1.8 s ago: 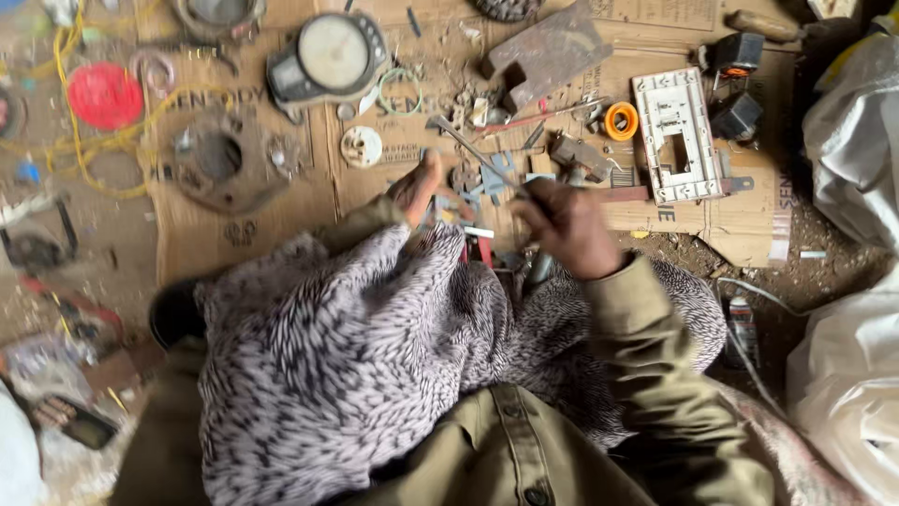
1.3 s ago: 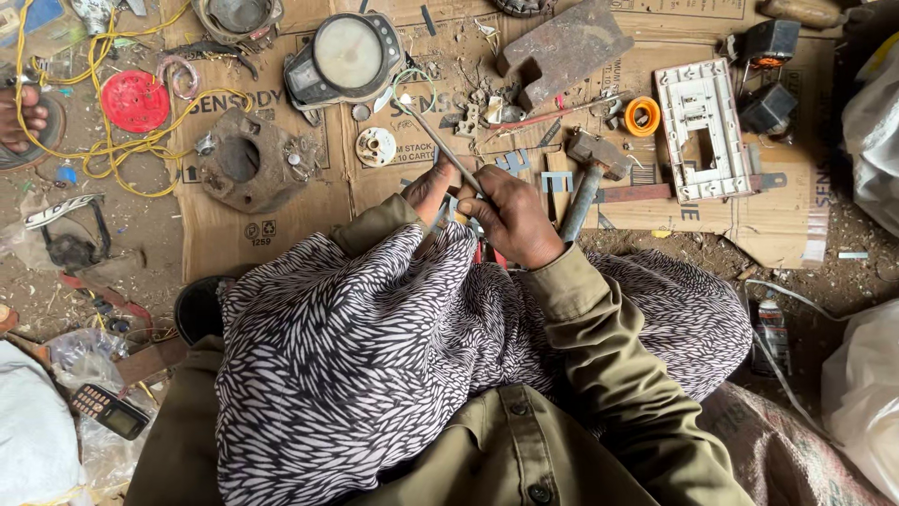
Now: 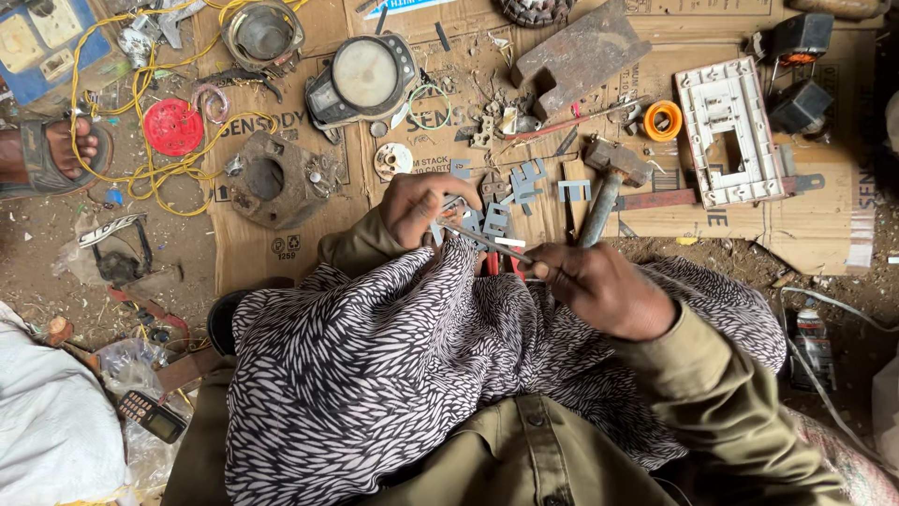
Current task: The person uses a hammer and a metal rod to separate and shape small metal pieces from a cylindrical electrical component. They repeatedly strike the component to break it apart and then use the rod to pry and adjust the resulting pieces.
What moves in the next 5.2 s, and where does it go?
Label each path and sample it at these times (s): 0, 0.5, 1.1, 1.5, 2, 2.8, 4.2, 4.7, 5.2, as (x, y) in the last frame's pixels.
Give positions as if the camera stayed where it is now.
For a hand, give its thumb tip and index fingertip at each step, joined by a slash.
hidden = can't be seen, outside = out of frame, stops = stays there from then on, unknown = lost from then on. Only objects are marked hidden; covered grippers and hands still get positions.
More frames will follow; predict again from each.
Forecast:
small transformer with copper coil and grey laminated core: (452, 211) (437, 195) (433, 175) (450, 194) (456, 229) (433, 193) (447, 193) (435, 191) (433, 195)
long flat screwdriver with blue handle: (517, 256) (482, 259) (445, 252) (471, 224) (527, 213) (509, 225) (454, 206) (448, 218) (477, 182)
left hand: (432, 192)/(470, 203) (396, 159)/(459, 181) (390, 155)/(452, 167) (387, 160)/(460, 162) (429, 174)/(477, 182) (405, 157)/(442, 171) (415, 168)/(459, 166) (390, 157)/(443, 156) (407, 188)/(420, 154)
right hand: (534, 268)/(525, 269) (492, 273)/(473, 278) (451, 258)/(445, 245) (463, 246)/(471, 233) (522, 224)/(531, 220) (509, 233)/(522, 236) (435, 235)/(442, 191) (435, 231)/(448, 201) (428, 232)/(462, 182)

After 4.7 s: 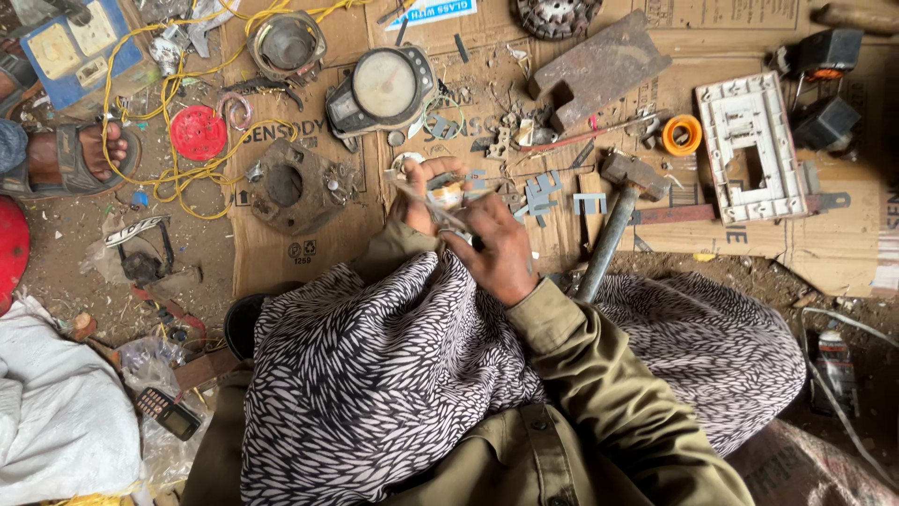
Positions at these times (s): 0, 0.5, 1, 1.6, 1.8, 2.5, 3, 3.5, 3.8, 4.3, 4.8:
small transformer with copper coil and grey laminated core: (447, 197) (444, 201) (434, 197) (440, 209) (443, 200) (457, 188) (450, 189) (453, 196) (447, 215) (432, 207) (437, 220)
long flat screwdriver with blue handle: (458, 225) (488, 188) (480, 194) (487, 203) (505, 180) (512, 206) (538, 263) (549, 274) (550, 272) (531, 278) (530, 282)
left hand: (402, 163)/(456, 162) (418, 195)/(432, 161) (387, 158)/(428, 159) (382, 153)/(426, 155) (397, 156)/(443, 157) (467, 204)/(459, 151) (460, 216)/(459, 157) (459, 228)/(459, 158) (429, 187)/(463, 167) (413, 164)/(453, 178) (430, 188)/(461, 198)
right hand: (445, 237)/(458, 208) (438, 238)/(473, 189) (436, 240)/(468, 193) (437, 238)/(479, 214) (443, 225)/(486, 207) (494, 225)/(503, 209) (539, 275)/(540, 250) (547, 282)/(539, 251) (546, 278)/(550, 258) (532, 285)/(532, 286) (533, 287)/(529, 293)

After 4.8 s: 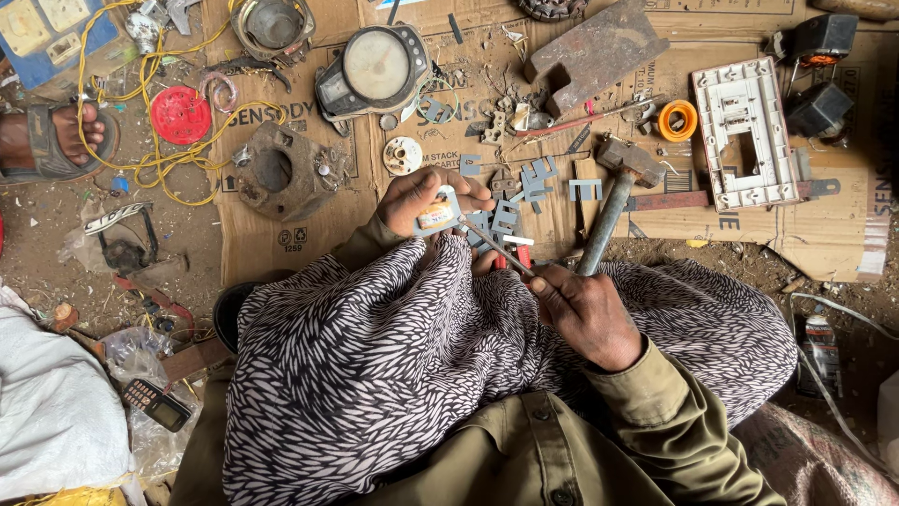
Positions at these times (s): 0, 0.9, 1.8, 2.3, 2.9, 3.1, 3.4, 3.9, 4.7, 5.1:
small transformer with copper coil and grey laminated core: (435, 211) (435, 208) (433, 168) (444, 189) (446, 183) (450, 187) (459, 190) (520, 115) (552, 91) (583, 82)
long flat screwdriver with blue handle: (531, 275) (530, 268) (525, 239) (525, 238) (537, 244) (535, 246) (544, 217) (533, 210) (520, 200) (520, 200)
hammer with grey metal handle: (612, 208) (612, 208) (612, 208) (612, 208) (612, 208) (612, 208) (612, 208) (614, 212) (643, 178) (710, 131)
left hand: (429, 178)/(461, 188) (425, 175)/(462, 171) (404, 149)/(427, 152) (424, 157)/(437, 161) (470, 204)/(448, 159) (473, 208)/(461, 159) (479, 213)/(457, 159) (524, 147)/(514, 109) (546, 104)/(544, 85) (571, 99)/(576, 73)
right hand: (534, 280)/(530, 287) (536, 281)/(527, 256) (520, 248)/(514, 224) (524, 247)/(518, 224) (531, 252)/(535, 235) (526, 252)/(526, 236) (541, 236)/(536, 221) (574, 243)/(622, 229) (594, 215)/(613, 213) (666, 176)/(657, 185)

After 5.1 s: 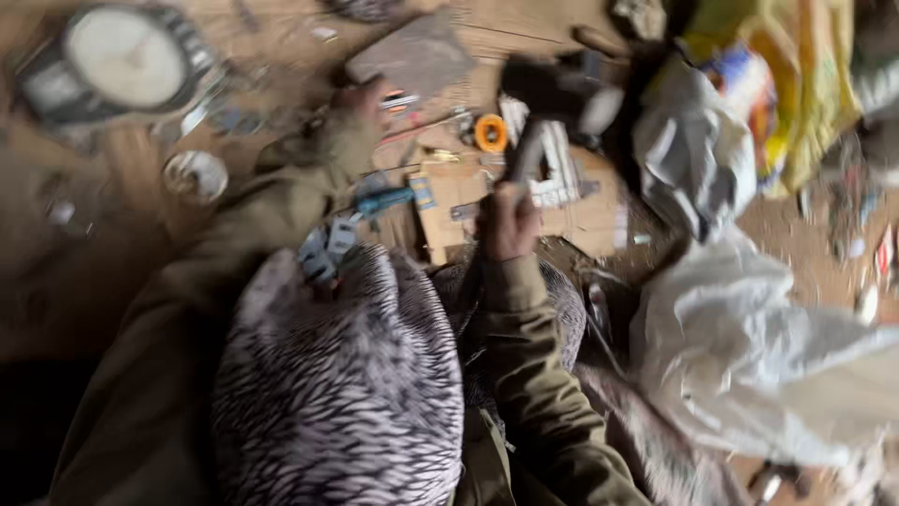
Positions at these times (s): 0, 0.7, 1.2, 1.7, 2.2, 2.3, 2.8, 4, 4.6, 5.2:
small transformer with copper coil and grey laminated core: (398, 103) (370, 150) (374, 154) (369, 175) (358, 249) (367, 252) (365, 262) (348, 250) (357, 238) (359, 248)
hammer with grey metal handle: (528, 152) (448, 166) (428, 189) (446, 221) (479, 210) stops
left hand: (389, 120)/(388, 94) (353, 162)/(355, 128) (371, 155)/(372, 137) (354, 177)/(363, 162) (384, 293)/(354, 185) (386, 301)/(349, 184) (379, 311)/(329, 195) (324, 233)/(357, 228) (339, 254)/(327, 195) (344, 267)/(328, 215)
right hand: (502, 191)/(494, 198) (432, 196)/(440, 200) (422, 221)/(429, 230) (434, 252)/(444, 260) (384, 279)/(377, 209) (384, 283)/(379, 205) (393, 257)/(383, 189) (371, 270)/(368, 228) (361, 300)/(385, 201) (373, 292)/(392, 240)

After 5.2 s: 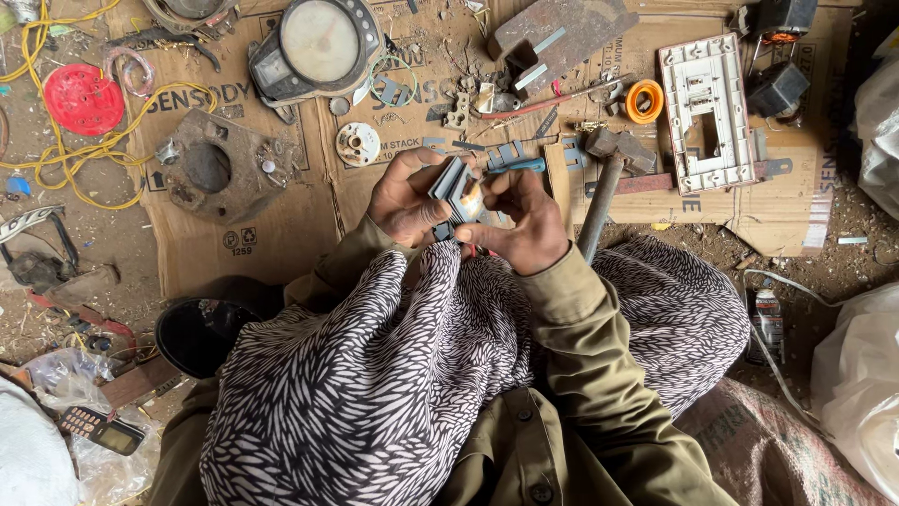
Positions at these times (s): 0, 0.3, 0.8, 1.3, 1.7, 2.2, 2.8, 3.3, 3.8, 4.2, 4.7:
small transformer with copper coil and grey laminated core: (458, 191) (456, 195) (475, 201) (482, 210) (474, 212) (470, 213) (479, 202) (463, 192) (470, 202) (454, 198) (468, 208)
grey E-shaped metal plate: hidden hidden (440, 191) (424, 155) (416, 107) stops
left hand: (440, 205)/(439, 154) (442, 198)/(432, 157) (462, 227)/(464, 157) (434, 193)/(431, 133) (469, 238)/(471, 181) (460, 233)/(460, 155) (461, 202)/(459, 180) (449, 180)/(448, 196) (463, 217)/(455, 187) (460, 236)/(459, 168) (463, 247)/(466, 176)
right hand: (459, 235)/(491, 191) (469, 233)/(496, 206) (484, 232)/(501, 198) (486, 237)/(502, 209) (481, 250)/(478, 187) (475, 251)/(478, 195) (499, 207)/(473, 196) (462, 245)/(491, 177) (465, 236)/(481, 181) (487, 244)/(500, 181) (478, 245)/(480, 182)

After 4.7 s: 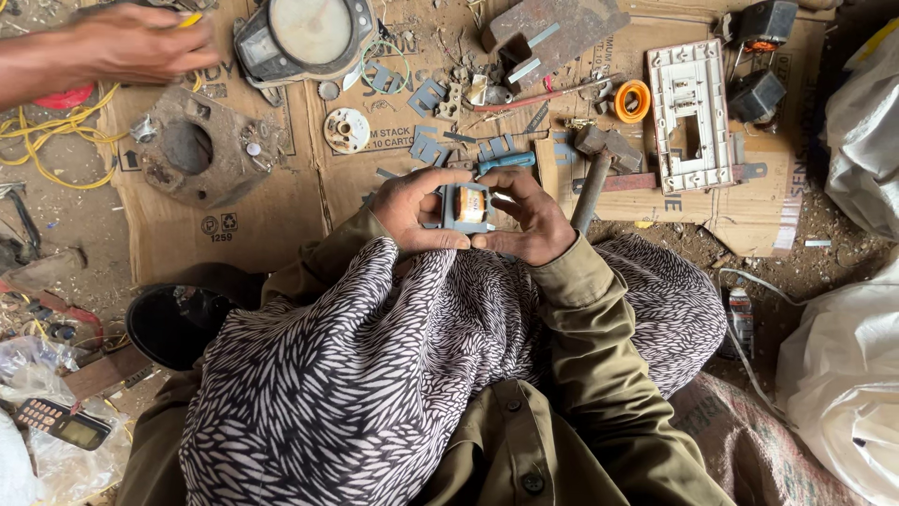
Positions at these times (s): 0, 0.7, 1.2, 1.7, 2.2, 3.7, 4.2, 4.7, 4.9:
small transformer with copper coil and grey laminated core: (466, 207) (470, 211) (496, 205) (486, 208) (481, 202) (471, 222) (493, 189) (414, 172) (413, 171)
left hand: (460, 246)/(465, 174) (462, 246)/(461, 168) (456, 221)/(454, 156) (468, 239)/(467, 175) (464, 206)/(479, 195) (455, 201)/(465, 193) (467, 204)/(474, 168) (411, 174)/(420, 149) (394, 165)/(412, 139)
right hand: (475, 245)/(480, 182) (484, 249)/(478, 194) (505, 238)/(511, 189) (498, 241)/(496, 183) (490, 240)/(493, 177) (474, 244)/(486, 196) (482, 217)/(487, 169) (481, 193)/(488, 152) (521, 133)/(516, 120)

